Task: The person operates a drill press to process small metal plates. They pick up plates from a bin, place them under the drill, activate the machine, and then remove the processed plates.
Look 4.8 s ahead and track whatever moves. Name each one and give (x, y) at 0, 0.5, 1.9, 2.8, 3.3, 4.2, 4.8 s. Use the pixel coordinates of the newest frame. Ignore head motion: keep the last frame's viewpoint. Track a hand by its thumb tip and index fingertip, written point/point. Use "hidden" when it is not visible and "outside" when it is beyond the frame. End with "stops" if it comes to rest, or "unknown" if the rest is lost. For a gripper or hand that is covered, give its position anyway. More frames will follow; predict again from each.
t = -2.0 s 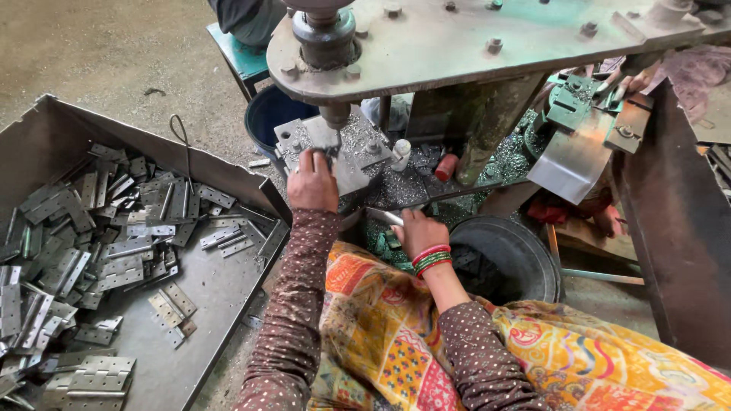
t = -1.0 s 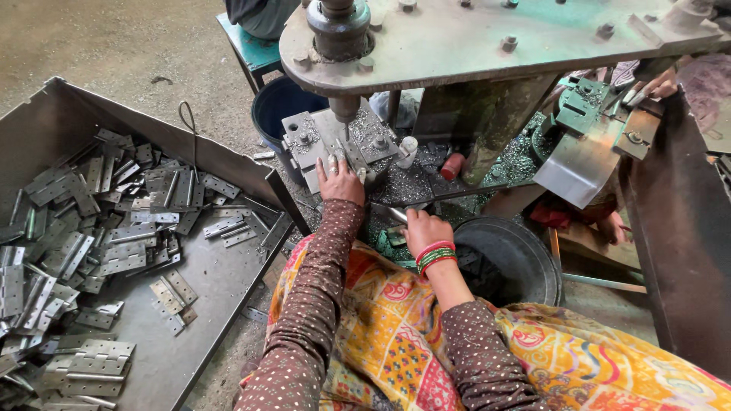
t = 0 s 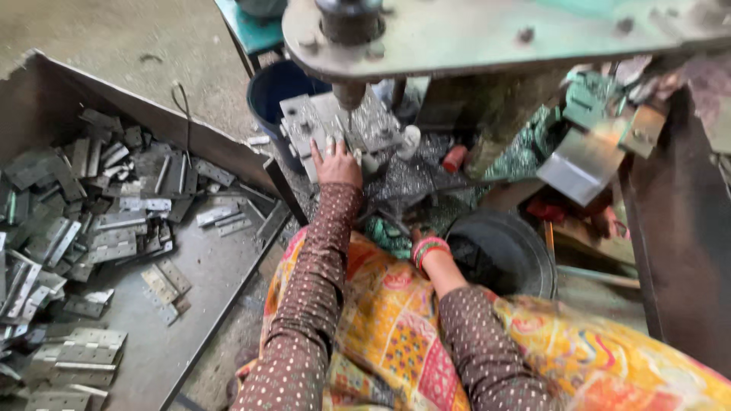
metal drill press lever: (397, 225) (397, 227) (395, 204) (391, 210) (392, 213) (397, 218) (397, 221)
steel hinge: (338, 135) (332, 123) (327, 117) (327, 117) (327, 117) (327, 117) hidden
steel hinge: (164, 281) (164, 281) (155, 277) (312, 167) (346, 154) (340, 139) (333, 137)
left hand: (351, 161)/(348, 166) (348, 161)/(346, 166) (173, 283)/(149, 278) (310, 162)/(290, 148) (352, 176)/(349, 169) (352, 170)/(350, 172) (346, 168)/(345, 172)
right hand: (412, 247)/(416, 230) (412, 237)/(422, 229) (412, 225)/(426, 213) (402, 230)/(414, 216) (400, 232)/(413, 219) (407, 231)/(418, 227) (409, 248)/(418, 231)

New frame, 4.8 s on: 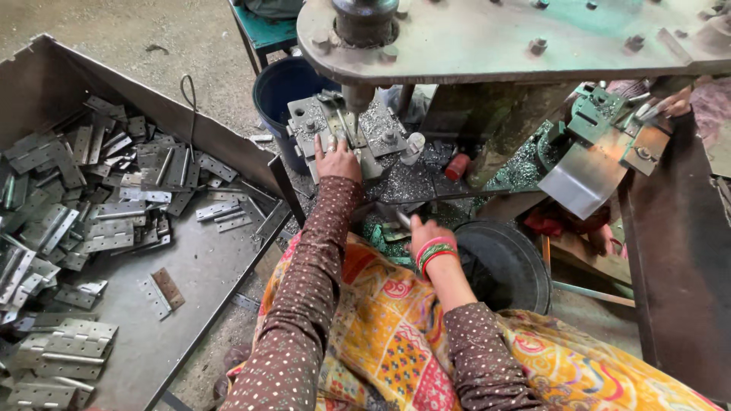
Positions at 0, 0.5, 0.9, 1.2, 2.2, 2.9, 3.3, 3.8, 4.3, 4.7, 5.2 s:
steel hinge: (343, 129) (337, 118) (340, 117) (362, 152) (354, 150) (356, 142) (354, 144) (349, 134) (346, 128) (340, 110) (341, 115)
left hand: (352, 161)/(350, 165) (350, 156)/(349, 154) (350, 151)/(347, 152) (366, 185)/(364, 166) (360, 175)/(344, 162) (355, 165)/(352, 166) (358, 166)/(355, 172) (359, 162)/(356, 164) (353, 157)/(351, 159) (352, 155)/(350, 155) (352, 148)/(355, 136)
right hand: (410, 245)/(421, 228) (413, 241)/(420, 217) (412, 234)/(424, 236) (410, 217)/(418, 209) (407, 220)/(417, 211) (411, 230)/(430, 232) (412, 236)/(420, 227) (413, 233)/(422, 221) (411, 235)/(422, 227) (417, 245)/(416, 232) (416, 232)/(426, 229)

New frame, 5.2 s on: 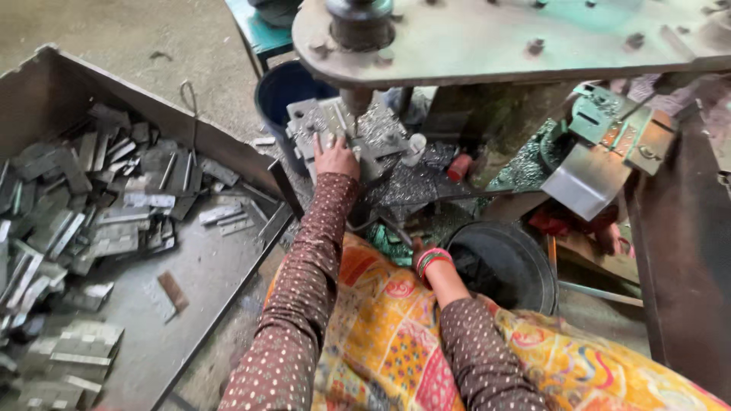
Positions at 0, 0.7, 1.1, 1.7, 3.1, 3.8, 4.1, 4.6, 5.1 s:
metal drill press lever: (400, 233) (403, 208) (404, 206) (398, 207) (393, 218) (391, 228) (395, 230) (396, 222) (395, 217)
steel hinge with a rusty leaf: (166, 296) (164, 284) (198, 290) (207, 289) (345, 138) (339, 145) (335, 129) (331, 126) (339, 144)
left hand: (348, 151)/(352, 140) (198, 289)/(184, 286) (194, 273)/(189, 263) (209, 276)/(201, 262) (350, 172)/(349, 173) (345, 170)/(347, 169) (344, 158)/(344, 161) (345, 165)/(344, 168) (356, 171)/(348, 174)
right hand: (415, 234)/(425, 231) (414, 233)/(431, 216) (414, 231)/(431, 214) (409, 233)/(422, 215) (412, 267)/(416, 262) (412, 247)/(413, 233) (407, 253)/(415, 233) (406, 238)/(419, 233) (407, 235)/(418, 226)

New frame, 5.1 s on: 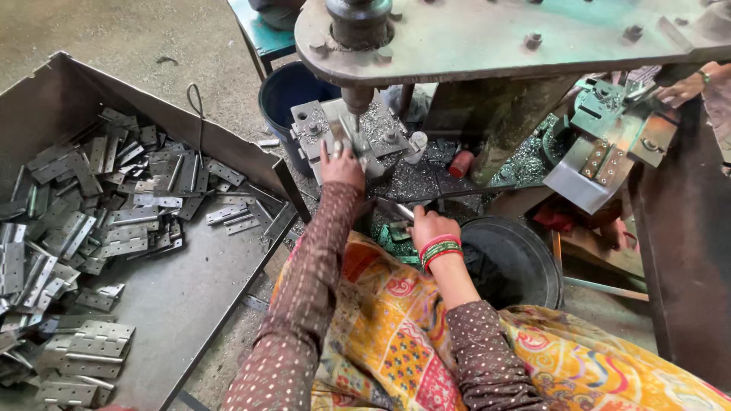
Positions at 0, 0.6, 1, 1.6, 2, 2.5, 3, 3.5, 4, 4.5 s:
metal drill press lever: (401, 210) (394, 207) (398, 208) (400, 211) (400, 221) (403, 218) (404, 225) (403, 221) (409, 191) (406, 185)
steel hinge with a rusty leaf: (346, 136) (339, 136) (328, 154) (354, 147) (352, 146) (352, 128) (344, 125) (338, 111) stops
left hand: (362, 165)/(354, 169) (352, 148)/(345, 147) (333, 175)/(319, 174) (359, 169)/(355, 163) (358, 170)/(355, 163) (358, 165)/(361, 161) (353, 158)/(355, 157) (355, 143)/(352, 146) (236, 245)/(219, 243) (84, 314)/(16, 349)
right hand: (413, 228)/(424, 219) (406, 222)/(417, 214) (407, 223)/(418, 217) (411, 236)/(421, 222) (415, 229)/(427, 227) (414, 230)/(423, 236) (417, 228)/(429, 232) (416, 227)/(431, 230) (418, 210)/(438, 198) (426, 207)/(448, 201)

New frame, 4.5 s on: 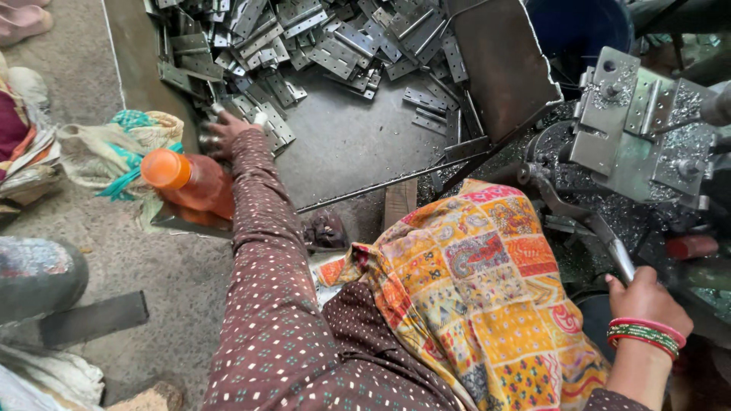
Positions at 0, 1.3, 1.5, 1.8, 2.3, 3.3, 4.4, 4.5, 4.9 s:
metal drill press lever: (609, 240) (610, 253) (609, 255) (609, 252) (595, 253) (557, 258) (570, 255) (553, 263) (578, 249)
steel hinge: hidden (395, 150) (403, 142) (418, 134) (493, 132) (606, 158) (617, 132) (621, 126) (629, 117)
left hand: (266, 120)/(213, 109) (411, 155)/(405, 131) (417, 151)/(399, 127) (414, 151)/(418, 126) (495, 138)/(502, 132) (585, 179)/(588, 164) (591, 161)/(592, 154) stops
right hand: (611, 278)/(643, 294) (607, 283)/(637, 288) (606, 283)/(635, 289) (605, 281)/(632, 286) (589, 279)/(614, 283) (561, 279)/(574, 287) (566, 289)/(578, 283) (566, 283)/(580, 287) (569, 286)/(586, 283)

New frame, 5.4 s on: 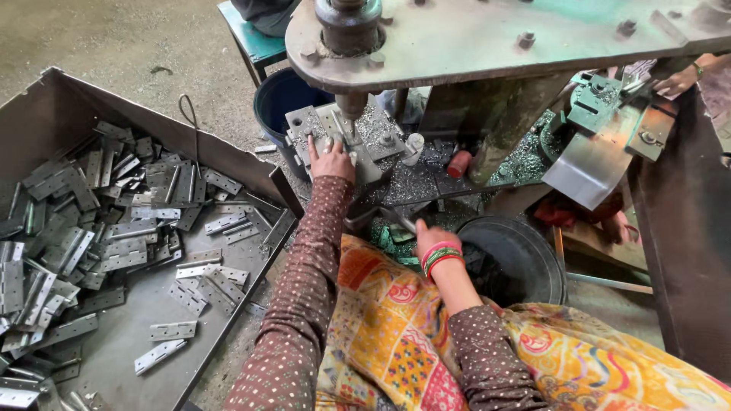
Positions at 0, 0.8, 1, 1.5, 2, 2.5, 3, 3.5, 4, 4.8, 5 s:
steel hinge: (338, 126) (332, 165) (327, 157) (353, 169) (345, 153) (341, 144) (339, 146) (338, 136) (336, 124) stops
left hand: (349, 163)/(347, 163) (326, 172)/(319, 162) (336, 162)/(332, 149) (358, 196)/(338, 176) (350, 174)/(346, 168) (351, 171)/(349, 169) (349, 178)/(348, 171) (349, 171)/(350, 171) (350, 174)/(344, 162) (211, 282)/(208, 271) (217, 298)/(215, 282)
right hand: (418, 242)/(425, 231) (412, 224)/(418, 217) (413, 224)/(418, 220) (411, 228)/(420, 221) (412, 236)/(423, 234) (412, 233)/(425, 238) (416, 238)/(425, 234) (417, 238)/(428, 237) (421, 240)/(430, 248) (416, 236)/(433, 222) (413, 237)/(428, 222)

